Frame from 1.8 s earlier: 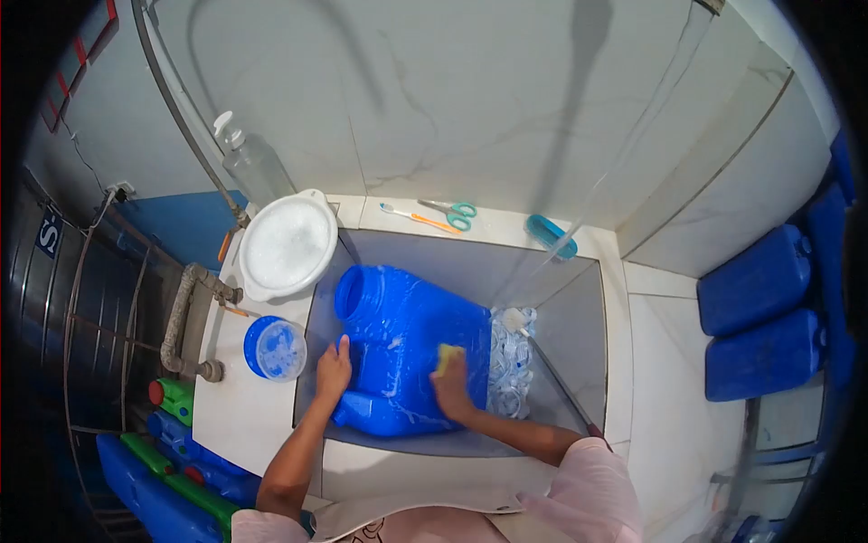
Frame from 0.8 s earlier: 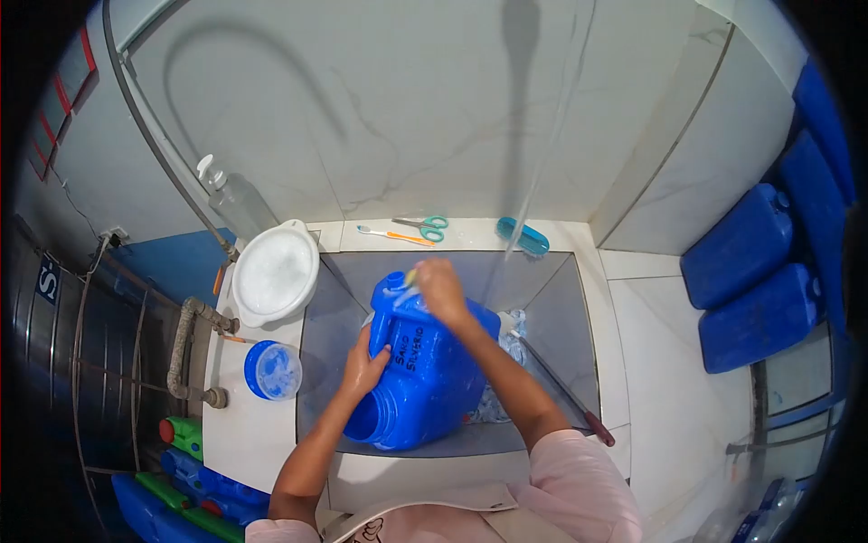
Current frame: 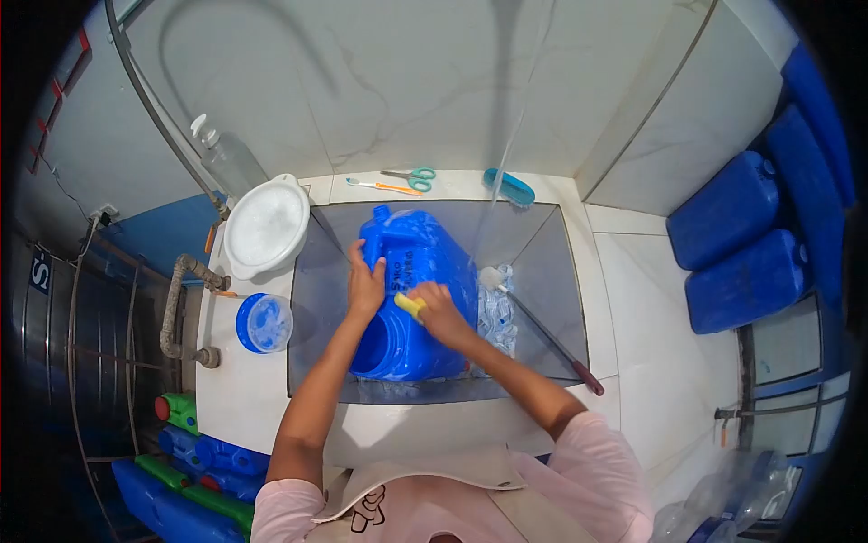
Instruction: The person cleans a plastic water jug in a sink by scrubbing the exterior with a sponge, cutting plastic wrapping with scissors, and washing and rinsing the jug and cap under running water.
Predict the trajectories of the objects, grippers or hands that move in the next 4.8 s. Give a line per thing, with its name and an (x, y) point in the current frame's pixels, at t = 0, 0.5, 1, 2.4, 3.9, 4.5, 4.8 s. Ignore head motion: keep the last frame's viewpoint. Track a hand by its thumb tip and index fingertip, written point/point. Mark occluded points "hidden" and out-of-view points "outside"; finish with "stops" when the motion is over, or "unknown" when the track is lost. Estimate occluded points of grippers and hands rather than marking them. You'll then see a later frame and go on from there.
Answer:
blue plastic water jug: (414, 292) (424, 303) (399, 318) (441, 300) (454, 293) (414, 298) (425, 293)
yellow sponge: (408, 304) (476, 242) (286, 216) (266, 223) stops
left hand: (387, 260)/(374, 248) (412, 296)/(383, 287) (380, 299)/(357, 309) (444, 274)/(425, 262) (465, 263)/(456, 245) (364, 281)/(347, 279) (397, 269)/(383, 258)
right hand: (412, 317)/(405, 297) (474, 259)/(470, 251) (283, 236)/(277, 212) (483, 198)/(471, 206) (479, 203)/(477, 207) (481, 203)/(475, 213) (477, 195)/(468, 203)

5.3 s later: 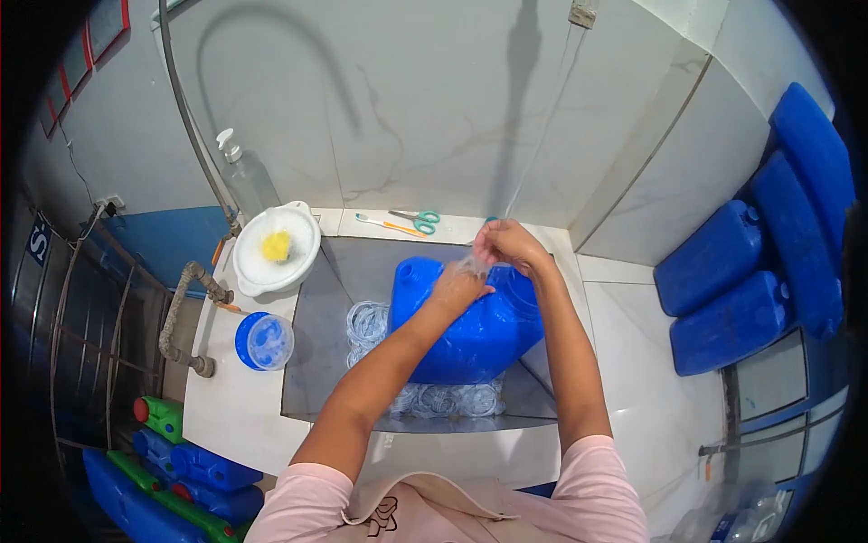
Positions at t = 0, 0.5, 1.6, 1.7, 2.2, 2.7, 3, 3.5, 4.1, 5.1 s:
blue plastic water jug: (468, 326) (443, 340) (355, 289) (367, 316) (358, 311) (344, 304) (371, 301) (370, 297) (411, 308) (431, 347)
left hand: (496, 282)/(486, 268) (428, 324)/(423, 325) (240, 363)/(265, 351) (254, 386)/(281, 378) (239, 378)/(260, 370) (222, 372)/(251, 365) (252, 365)/(274, 355) (245, 364)/(269, 353) (535, 361)/(495, 239) (441, 331)/(434, 311)
right hand: (484, 240)/(478, 244) (451, 311)/(454, 275) (495, 159)/(498, 153) (475, 185)/(489, 181) (483, 184)/(494, 178) (476, 181)/(492, 177) (489, 185)/(506, 185) (480, 202)/(491, 192) (467, 336)/(456, 321) (445, 315)/(446, 276)

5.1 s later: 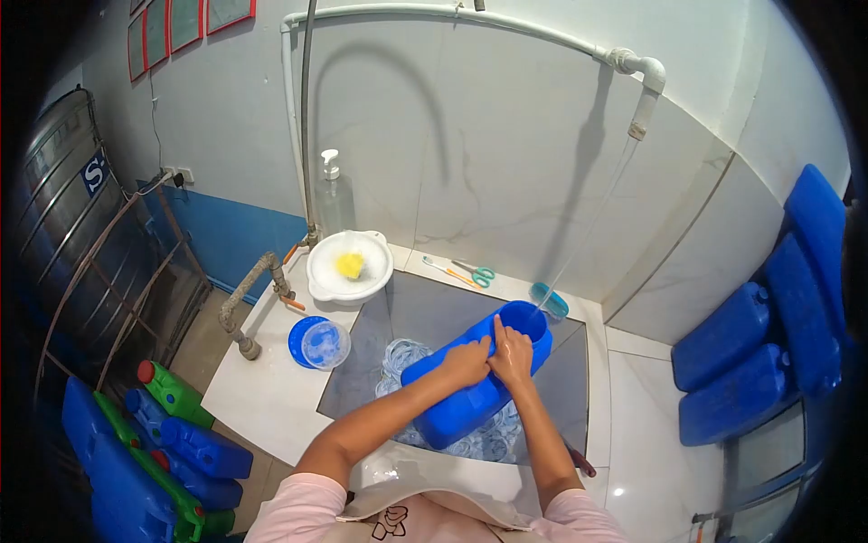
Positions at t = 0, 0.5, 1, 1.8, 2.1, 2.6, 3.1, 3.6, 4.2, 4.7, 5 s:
blue plastic water jug: (475, 377) (482, 369) (501, 365) (474, 376) (474, 315) (449, 296) (458, 289) (448, 295) (477, 316) (508, 327) (508, 328)
left hand: (488, 364)/(484, 346) (499, 342)/(487, 327) (526, 341)/(518, 326) (395, 369)/(401, 375) (371, 336)/(388, 346) (284, 320)/(304, 316) (291, 323)/(311, 325) (313, 338)/(334, 336) (303, 262)/(306, 258) (273, 264)/(273, 268) (277, 269)/(277, 264)
right hand: (491, 353)/(500, 320) (531, 305)/(523, 308) (535, 295)/(529, 295) (484, 346)/(500, 315) (544, 240)/(572, 214) (575, 240)/(565, 228) (596, 236)/(586, 240) (566, 226)/(568, 230) (517, 363)/(507, 349) (501, 371)/(494, 358) (503, 374)/(496, 362)

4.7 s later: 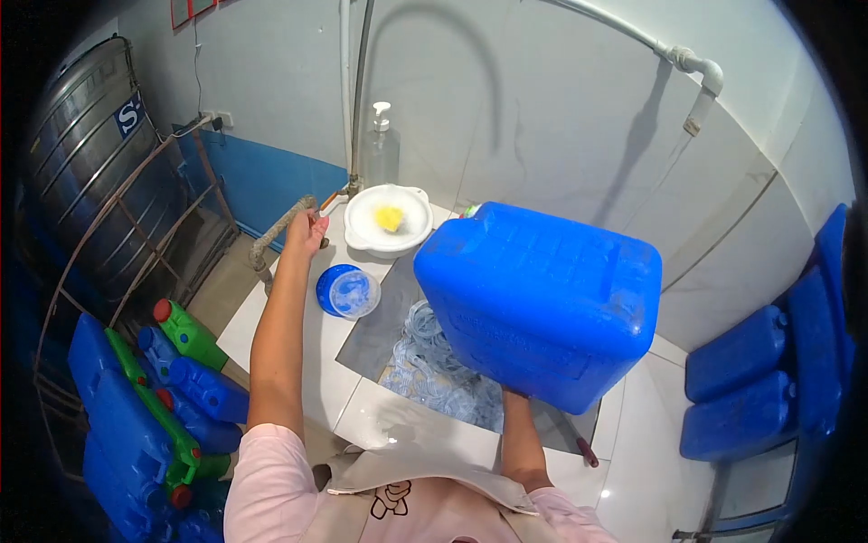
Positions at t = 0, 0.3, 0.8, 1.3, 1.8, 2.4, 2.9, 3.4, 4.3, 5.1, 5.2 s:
blue plastic water jug: (538, 301) (538, 302) (547, 304) (550, 305) (540, 289) (548, 304) (523, 338) (528, 332) (480, 325) (401, 312) (400, 314)
teal-handled scissors: (514, 243) (514, 243) (514, 243) (514, 243) (514, 243) (514, 243) (514, 243) (514, 243) (532, 258) (579, 322) (577, 321)
left hand: (311, 207)/(311, 211) (316, 212)/(315, 207) (319, 217)/(309, 210) (329, 237)/(313, 219) (388, 246)/(380, 215) (353, 253)/(366, 237) (518, 337)/(535, 314) (547, 308)/(555, 295) (429, 318)/(425, 311) (299, 279)/(294, 262) (301, 278)/(295, 261)
right hand: (525, 344)/(520, 331) (526, 348)/(521, 334) (529, 347)/(522, 333) (532, 348)/(522, 333) (528, 350)/(516, 332) (588, 370)/(581, 355) (543, 328)/(555, 318) (566, 277)/(556, 279) (536, 270)/(540, 267) (586, 336)/(588, 320) (583, 335)/(585, 319)

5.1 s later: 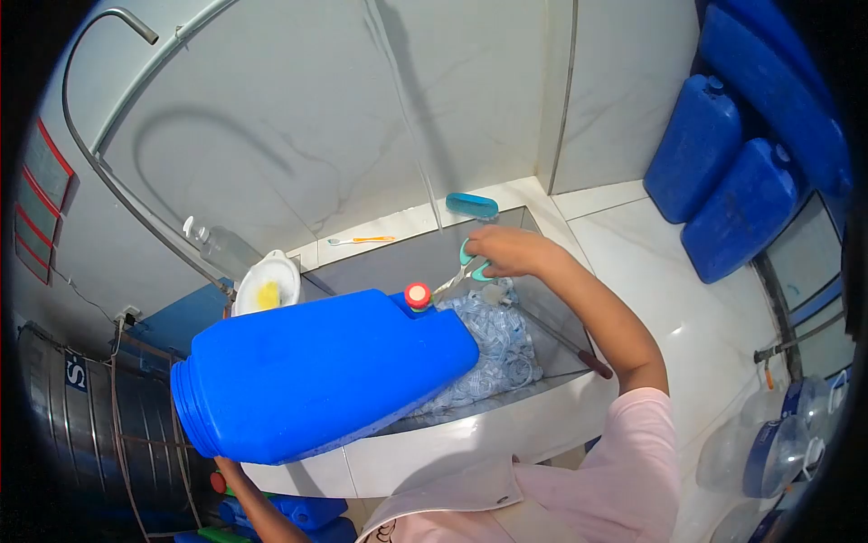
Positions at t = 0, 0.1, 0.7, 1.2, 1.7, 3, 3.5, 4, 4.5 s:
blue plastic water jug: (323, 373) (324, 376) (335, 388) (341, 387) (342, 392) (339, 388) (338, 390) (337, 383) (395, 363)
teal-handled scissors: (465, 270) (462, 272) (456, 288) (469, 303) (479, 314) (453, 297) (448, 296) (451, 300) (413, 217)
left hand: (231, 416)/(220, 406) (231, 415)/(220, 404) (237, 422)/(226, 413) (238, 418)/(228, 410) (239, 421)/(230, 414) (241, 425)/(233, 420) (240, 428)/(233, 424) (237, 423)/(230, 418) (345, 380)/(335, 372)
right hand: (487, 275)/(477, 257) (484, 276)/(472, 260) (477, 290)/(476, 278) (489, 307)/(489, 295) (488, 326)/(491, 319) (442, 317)/(443, 315) (444, 312)/(447, 305) (451, 303)/(472, 307) (405, 247)/(406, 244)

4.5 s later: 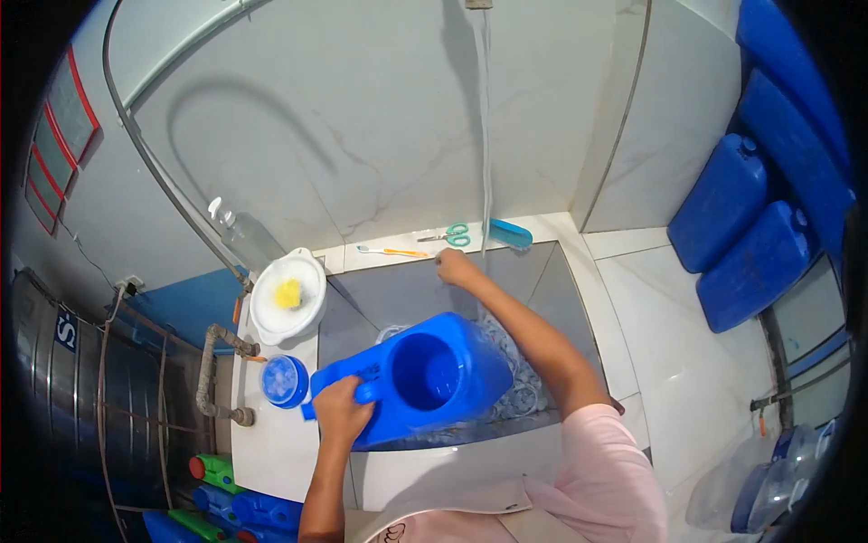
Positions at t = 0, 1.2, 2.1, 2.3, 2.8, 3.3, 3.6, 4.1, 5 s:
blue plastic water jug: (414, 380) (496, 386) stops
translucent round inner lid: (282, 379) (282, 379) (483, 302) (475, 303) (468, 279) (480, 287) (484, 296) (493, 293) (517, 282)
large blue round cap: (285, 384) (285, 384) (285, 384) (285, 384) (285, 384) (285, 384) (278, 384) (315, 365) (487, 304)
left hand: (369, 393)/(361, 384) (378, 364)/(367, 361) (477, 280)/(478, 286) (479, 287)/(476, 291) (470, 308)/(469, 303) (450, 287)/(441, 269) (316, 365)/(289, 356) (329, 365)/(287, 336) (493, 263)/(494, 270)
right hand: (440, 266)/(441, 263) (477, 273)/(474, 279) (475, 251)/(473, 260) (476, 249)/(474, 258) (483, 250)/(481, 257) (474, 278)/(472, 269) (472, 286)/(475, 288) (488, 271)/(491, 270) (486, 262)/(479, 256)

